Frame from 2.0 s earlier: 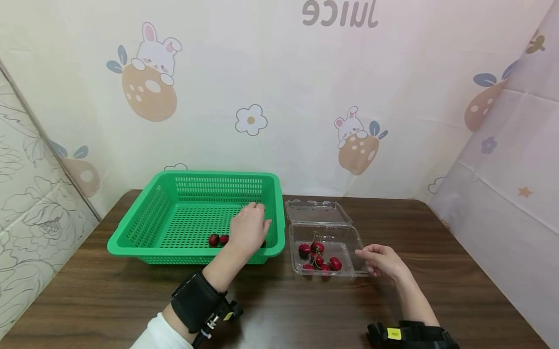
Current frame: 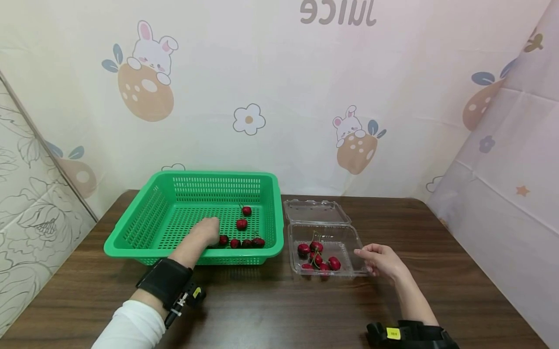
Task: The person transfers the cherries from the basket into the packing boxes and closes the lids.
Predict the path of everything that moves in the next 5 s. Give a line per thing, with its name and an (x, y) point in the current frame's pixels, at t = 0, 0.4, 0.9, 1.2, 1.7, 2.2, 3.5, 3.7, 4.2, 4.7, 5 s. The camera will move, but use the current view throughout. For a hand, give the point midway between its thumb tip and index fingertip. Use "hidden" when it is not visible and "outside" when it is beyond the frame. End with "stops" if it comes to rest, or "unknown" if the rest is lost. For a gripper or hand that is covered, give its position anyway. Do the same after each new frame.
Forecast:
pair of red cherries: hidden hidden (216, 239) (218, 224) (221, 214) (228, 210) (290, 223) (304, 228) (321, 240) (326, 240) (328, 239)
left hand: (224, 239) (223, 236) (222, 227) (224, 216) (227, 207) (233, 202) (299, 213) (313, 220) (332, 232) (337, 232) (338, 231)

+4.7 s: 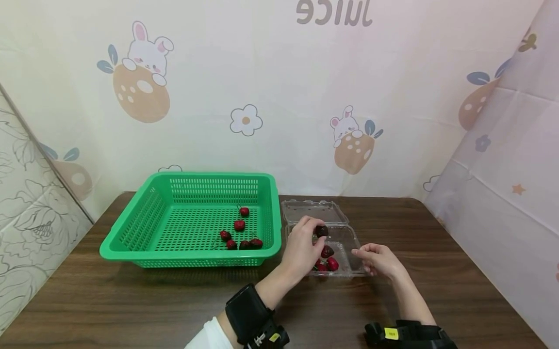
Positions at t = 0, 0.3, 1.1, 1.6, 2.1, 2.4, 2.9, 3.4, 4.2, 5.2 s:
pair of red cherries: (324, 240) (326, 240) (328, 245) (337, 249) stops
left hand: (334, 232) (336, 231) (334, 241) (336, 244) (334, 240) (325, 236) (304, 223) (282, 220) (262, 241) (260, 242)

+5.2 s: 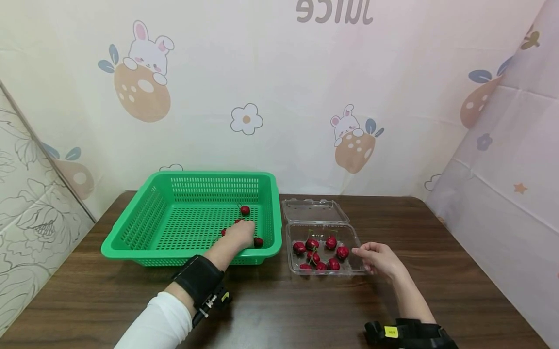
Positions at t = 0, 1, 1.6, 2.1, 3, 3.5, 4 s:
pair of red cherries: (256, 242) (255, 240) (255, 228) (257, 215) (280, 218) (304, 223) (321, 233)
left hand: (260, 241) (259, 239) (259, 231) (262, 222) (287, 221) (311, 228) (326, 236)

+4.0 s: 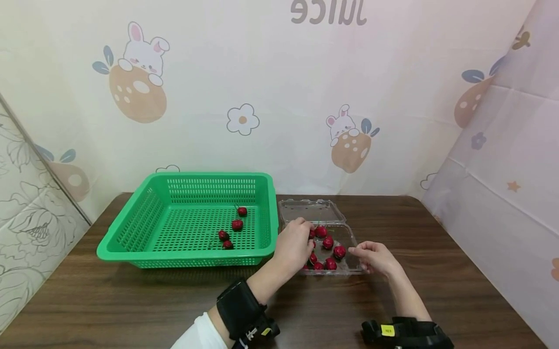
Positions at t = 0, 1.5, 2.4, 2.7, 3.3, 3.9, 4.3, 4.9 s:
pair of red cherries: (316, 233) hidden (302, 244) stops
left hand: (322, 236) (319, 250) (314, 238) (306, 229) (284, 217) (255, 228) (243, 229) (236, 233)

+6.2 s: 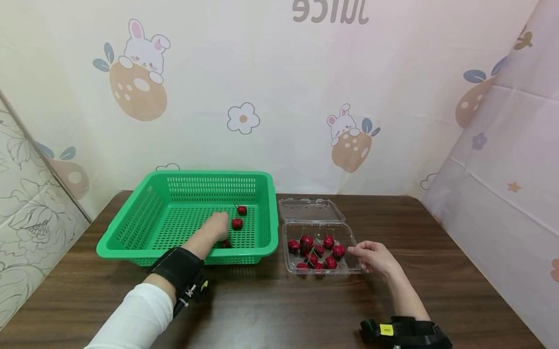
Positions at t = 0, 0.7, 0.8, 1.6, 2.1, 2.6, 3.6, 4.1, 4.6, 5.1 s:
pair of red cherries: (226, 241) (231, 239) (232, 238) (238, 220) (247, 214) (264, 212) (309, 226) (316, 230) (320, 237) (323, 244)
left hand: (233, 232) (236, 227) (237, 227) (245, 215) (257, 204) (276, 202) (322, 215) (330, 220) (334, 227) (332, 237)

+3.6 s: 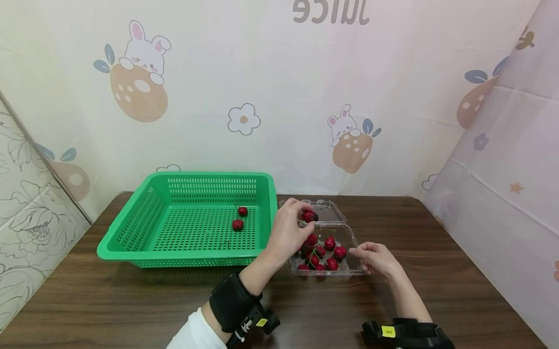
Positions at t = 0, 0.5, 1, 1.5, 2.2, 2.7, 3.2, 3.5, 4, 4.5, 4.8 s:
pair of red cherries: (310, 227) (317, 232) (322, 238) (324, 245) stops
left hand: (323, 217) (331, 222) (335, 229) (334, 238) (333, 242) (324, 237) (300, 227) (285, 221) (255, 225) (239, 239) (241, 242)

